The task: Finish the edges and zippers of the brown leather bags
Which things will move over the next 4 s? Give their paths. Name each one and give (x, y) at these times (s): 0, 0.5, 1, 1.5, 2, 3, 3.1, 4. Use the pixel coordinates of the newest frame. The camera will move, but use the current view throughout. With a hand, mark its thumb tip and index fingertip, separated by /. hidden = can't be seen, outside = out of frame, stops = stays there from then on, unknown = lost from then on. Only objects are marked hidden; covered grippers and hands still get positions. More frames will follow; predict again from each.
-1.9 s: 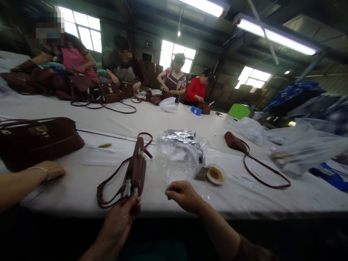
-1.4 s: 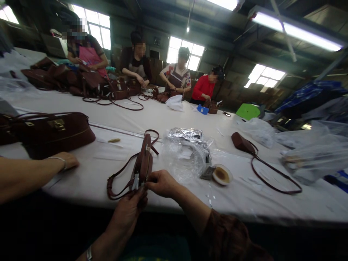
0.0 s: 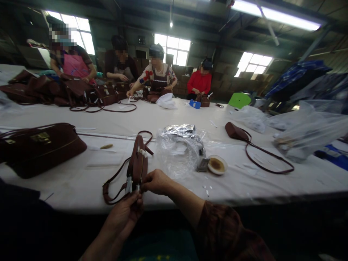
right hand: (143, 189)/(141, 189) (138, 190)/(138, 190) (141, 188)/(139, 190) (140, 190)/(137, 191) (140, 189)/(137, 192) (135, 193)/(137, 198) (136, 193)/(136, 198) (135, 201)/(138, 199)

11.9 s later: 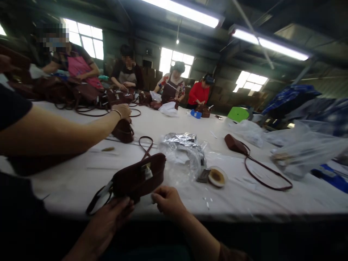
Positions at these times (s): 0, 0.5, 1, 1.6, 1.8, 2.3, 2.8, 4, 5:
small white wrapping paper piece: (148, 199) (134, 204) (132, 207) (124, 216) (125, 215) (125, 213) (123, 208) (123, 209) (123, 205)
left hand: (131, 201)/(130, 200) (132, 202)/(129, 201) (127, 198)/(127, 200) (125, 201)/(127, 203) (125, 200)/(127, 203) (125, 200)/(127, 202) (122, 202)/(125, 203) unknown
right hand: (153, 196)/(153, 200) (140, 198)/(138, 199) (137, 204)/(135, 208) (128, 213)/(126, 219) (129, 214)/(127, 220) (129, 212)/(127, 218) (127, 203)/(127, 212) (126, 202)/(122, 207) (128, 203)/(126, 208)

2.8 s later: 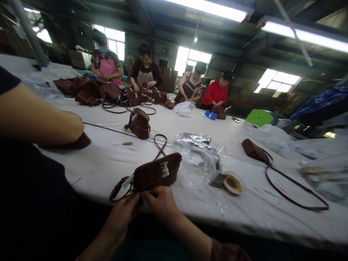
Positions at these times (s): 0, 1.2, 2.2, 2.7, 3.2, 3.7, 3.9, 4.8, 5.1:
small white wrapping paper piece: (143, 198) (143, 199) (143, 195) (143, 198) (149, 210) (146, 200) (146, 200) (142, 195) (142, 194)
right hand: (147, 194)/(146, 202) (145, 193)/(142, 197) (147, 195)/(145, 198) (148, 196)/(146, 200) (154, 205)/(152, 209) (150, 195)/(148, 199) (149, 194)/(148, 200) (146, 192)/(145, 197) (146, 192)/(144, 196)

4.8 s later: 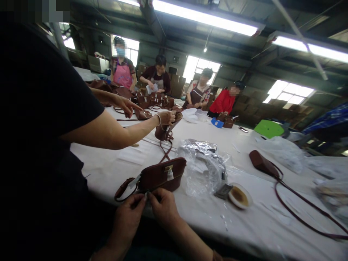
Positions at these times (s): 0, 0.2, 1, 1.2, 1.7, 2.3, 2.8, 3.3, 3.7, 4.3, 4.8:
left hand: (148, 197)/(145, 197) (147, 197)/(145, 196) (146, 203)/(145, 199) (147, 204)/(145, 203) (147, 200)/(147, 197) (149, 197)/(148, 194) stops
right hand: (151, 195)/(149, 200) (151, 195)/(149, 198) (153, 198)/(151, 203) (153, 198)/(152, 204) (151, 197)/(150, 202) (151, 196)/(148, 201) (152, 194)/(148, 197) (153, 195)/(149, 200) (153, 196)/(148, 202) (153, 194)/(149, 197) (153, 194)/(147, 193)

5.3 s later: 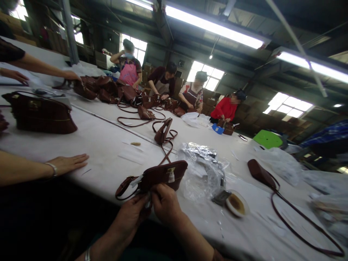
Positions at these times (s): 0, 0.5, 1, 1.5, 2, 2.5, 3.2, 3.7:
small white wrapping paper piece: (148, 202) (148, 203) (146, 210) (145, 208) (145, 205) (148, 199) stops
left hand: (152, 195)/(151, 195) (149, 195)/(150, 197) (148, 201)/(148, 199) (148, 201)/(148, 198) (147, 196)/(148, 196) (151, 198)/(151, 197) (147, 196)/(148, 194) (146, 197)/(144, 199)

